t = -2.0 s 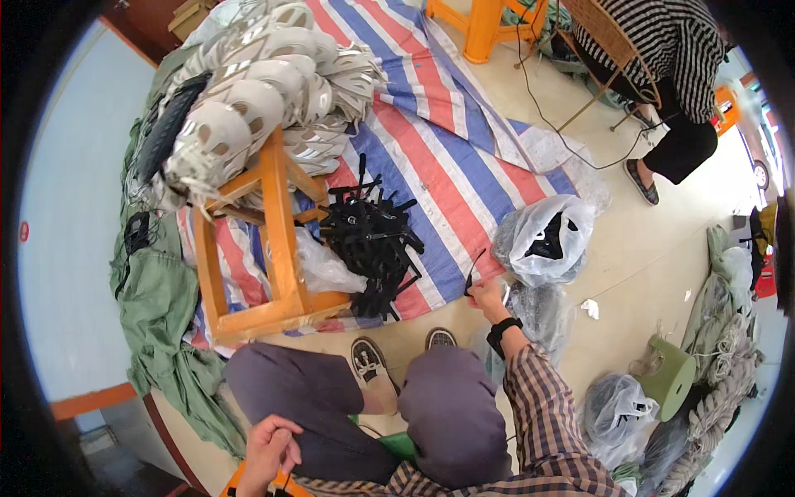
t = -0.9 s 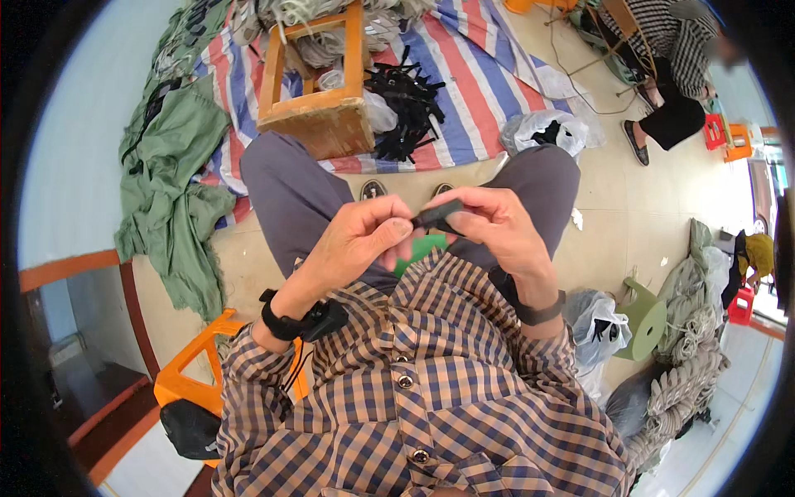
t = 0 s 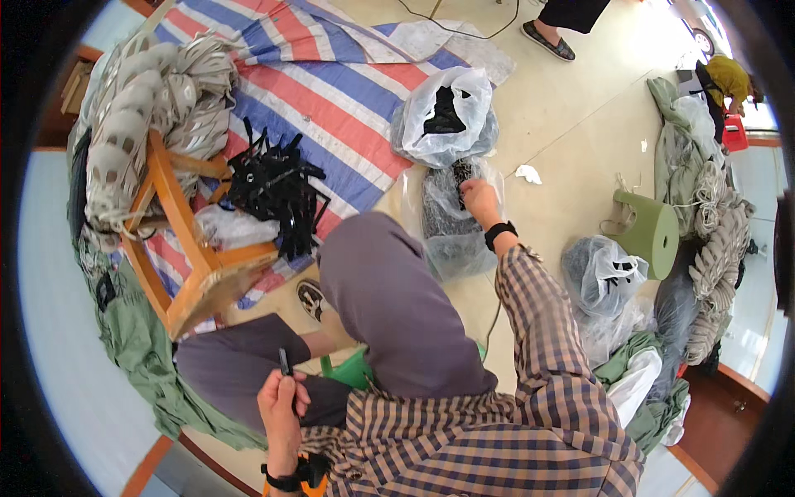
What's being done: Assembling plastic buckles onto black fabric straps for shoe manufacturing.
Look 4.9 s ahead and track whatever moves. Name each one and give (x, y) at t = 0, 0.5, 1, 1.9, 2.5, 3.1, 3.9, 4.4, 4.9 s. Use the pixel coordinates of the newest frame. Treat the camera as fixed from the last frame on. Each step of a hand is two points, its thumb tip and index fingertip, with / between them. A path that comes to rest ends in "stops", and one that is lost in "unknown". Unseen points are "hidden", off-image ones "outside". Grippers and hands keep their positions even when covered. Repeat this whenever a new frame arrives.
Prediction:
black fabric strap: (286, 365) (290, 357) (294, 363) (297, 355) (291, 354) (298, 336) (298, 402) (299, 407) (288, 425)
small dark buckle: hidden hidden hidden hidden hidden hidden (322, 391) (316, 413) (309, 436)
left hand: (288, 377)/(300, 380) (291, 371)/(304, 372) (295, 377)/(309, 378) (300, 375)/(313, 376) (291, 364)/(299, 367) (294, 352)/(300, 367) (286, 402)/(299, 389) (309, 420)/(304, 403) (297, 430)/(298, 427)
right hand: (467, 190)/(462, 183) (458, 197)/(462, 198) (458, 203)/(456, 202) (455, 206)/(456, 209) (445, 210)/(446, 210) (448, 207)/(447, 205) (320, 377)/(312, 368) (331, 410)/(320, 397) (318, 434)/(307, 421)

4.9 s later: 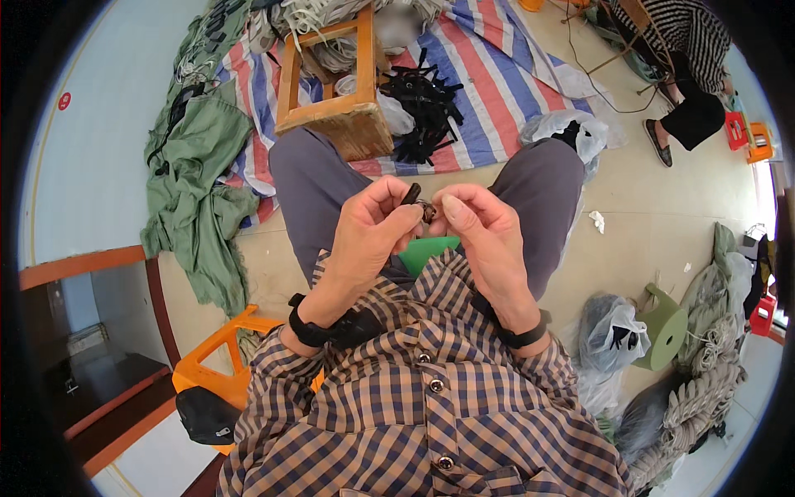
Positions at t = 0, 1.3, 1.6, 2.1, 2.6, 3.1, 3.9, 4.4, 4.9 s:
black fabric strap: (411, 198) (420, 232) (411, 235) (398, 233) (385, 232) (371, 256) (373, 257) (391, 243) (389, 248)
small dark buckle: (429, 212) (433, 224) (421, 226) (409, 234) (396, 242) (384, 250) (389, 253) (390, 243) (385, 243)
left hand: (416, 206)/(416, 206) (409, 240)/(417, 236) (403, 237)/(407, 226) (406, 233)/(422, 214) (374, 242)/(370, 229) (390, 257)/(377, 242) (388, 262)/(379, 246) (393, 250)/(396, 245) (377, 228)/(392, 237)
right hand: (449, 206)/(437, 200) (447, 212)/(435, 219) (427, 213)/(422, 226) (426, 220)/(415, 216) (402, 205)/(401, 216) (391, 238)/(406, 254) (399, 242)/(416, 267) (414, 219)/(417, 250) (402, 210)/(403, 239)

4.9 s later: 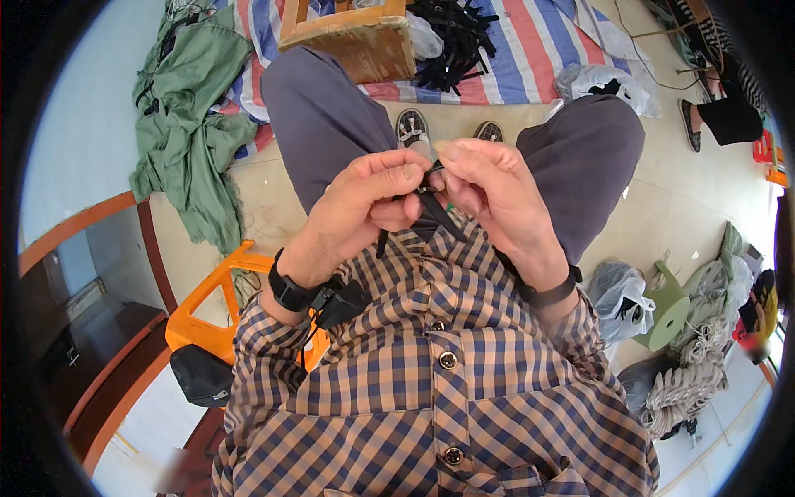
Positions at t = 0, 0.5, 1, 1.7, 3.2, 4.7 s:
black fabric strap: (429, 193) (439, 206) (432, 213) (427, 194) (415, 169) (412, 169)
small dark buckle: (424, 186) (439, 199) (434, 203) (436, 189) (430, 164) (425, 160)
left hand: (412, 165)/(430, 177) (427, 176)/(452, 202) (424, 180)/(450, 211) (433, 175)/(446, 187) (421, 171)/(417, 152) (430, 169)/(417, 144)
right hand: (453, 146)/(449, 184) (445, 157)/(438, 171) (454, 153)/(441, 169) (447, 154)/(441, 163) (450, 154)/(445, 148) (446, 152)/(445, 150)

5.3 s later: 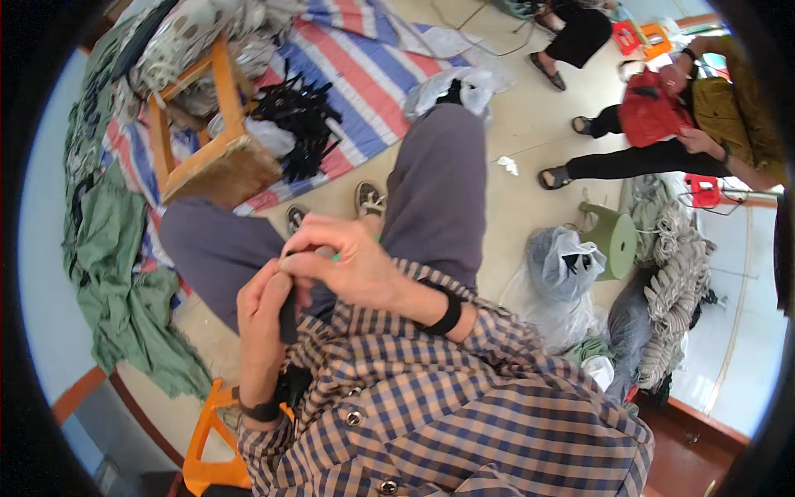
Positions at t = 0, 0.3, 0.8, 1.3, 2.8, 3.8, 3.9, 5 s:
black fabric strap: (288, 311) (285, 275) (285, 269) (287, 300) (303, 243) (317, 224) (317, 223) (320, 218)
small dark buckle: hidden hidden hidden hidden (296, 250) (309, 235) stops
left hand: (288, 275)/(306, 280) (288, 280)/(302, 280) (285, 275)/(288, 275) (286, 269)/(301, 274) (299, 260)/(286, 247) (309, 244)/(296, 236) (309, 245)/(296, 237) (313, 244)/(308, 233)
right hand: (290, 265)/(290, 265) (288, 255)/(289, 260) (287, 253)/(290, 257) (291, 257)/(297, 256) (316, 221)/(312, 225) (338, 195)/(324, 205) stops

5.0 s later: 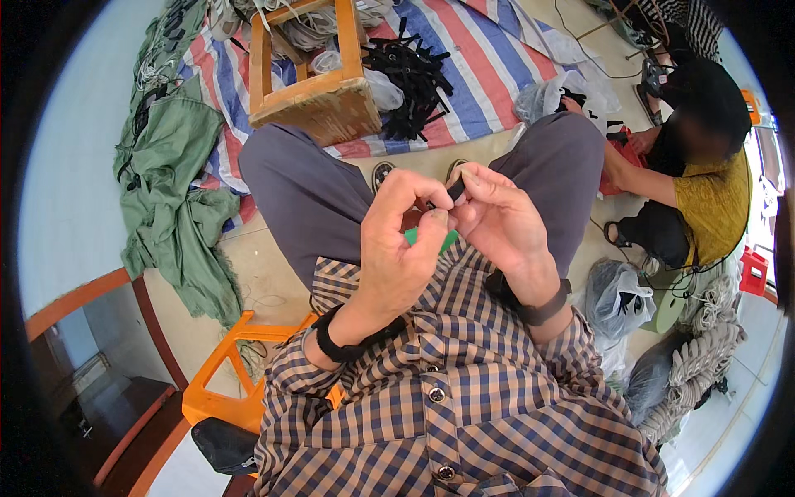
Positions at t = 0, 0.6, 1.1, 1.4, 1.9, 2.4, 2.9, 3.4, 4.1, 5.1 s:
black fabric strap: (455, 190) (450, 195) (450, 190) (447, 189) (427, 195) (422, 195) stops
small dark buckle: (436, 205) (435, 203) (437, 199) (435, 196) (417, 202) (414, 198) stops
left hand: (437, 213)/(440, 201) (438, 213)/(427, 188) (441, 212)/(427, 190) (437, 211)/(422, 191) (423, 215)/(406, 194) (420, 211)/(404, 190) (414, 205)/(407, 196) (413, 200)/(406, 195) stops
right hand: (477, 171)/(462, 176) (474, 172)/(459, 176) (477, 170)/(463, 172) (473, 168)/(460, 172) (453, 176)/(439, 180) (449, 176)/(436, 180) (449, 176)/(435, 179) (448, 179)/(437, 178) (444, 180)/(435, 177) (439, 183)/(432, 180)

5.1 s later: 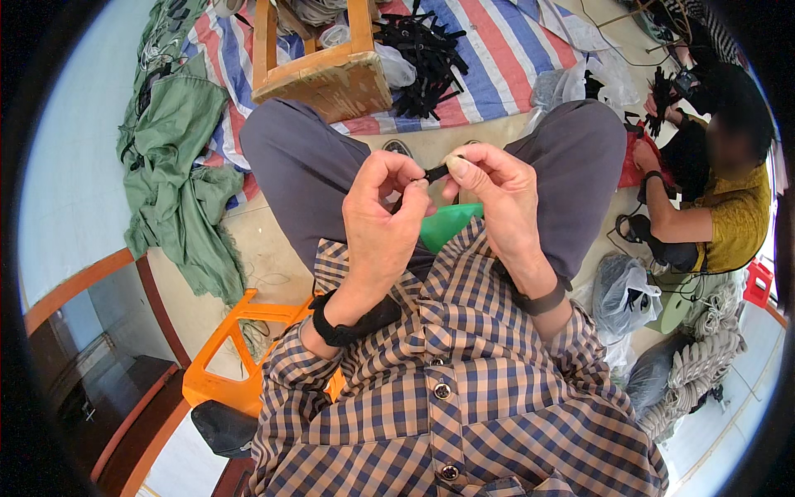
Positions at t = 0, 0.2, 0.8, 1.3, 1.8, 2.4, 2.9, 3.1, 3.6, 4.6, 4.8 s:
black fabric strap: (435, 173) (436, 172) (432, 173) (438, 172) (431, 176) (436, 203) (439, 187) (435, 193) (461, 185) stops
small dark buckle: (424, 178) hidden hidden hidden hidden hidden (445, 176) (447, 181) (452, 192) stops
left hand: (421, 179)/(418, 176) (421, 179)/(418, 175) (418, 179)/(413, 177) (420, 181)/(416, 178) (421, 182)/(418, 173) (444, 175)/(446, 168) (441, 179)/(447, 163) (439, 172)/(445, 161) (455, 195)/(457, 183) (461, 202)/(451, 182) (463, 198)/(453, 181)
right hand: (454, 165)/(446, 162) (455, 164)/(447, 159) (450, 170)/(444, 162) (454, 168)/(446, 162) (450, 179)/(446, 166) (461, 173)/(459, 166) (471, 166)/(463, 163) (466, 167)/(460, 164) (474, 165)/(469, 160) (473, 169)/(467, 165) (469, 169)/(464, 164)

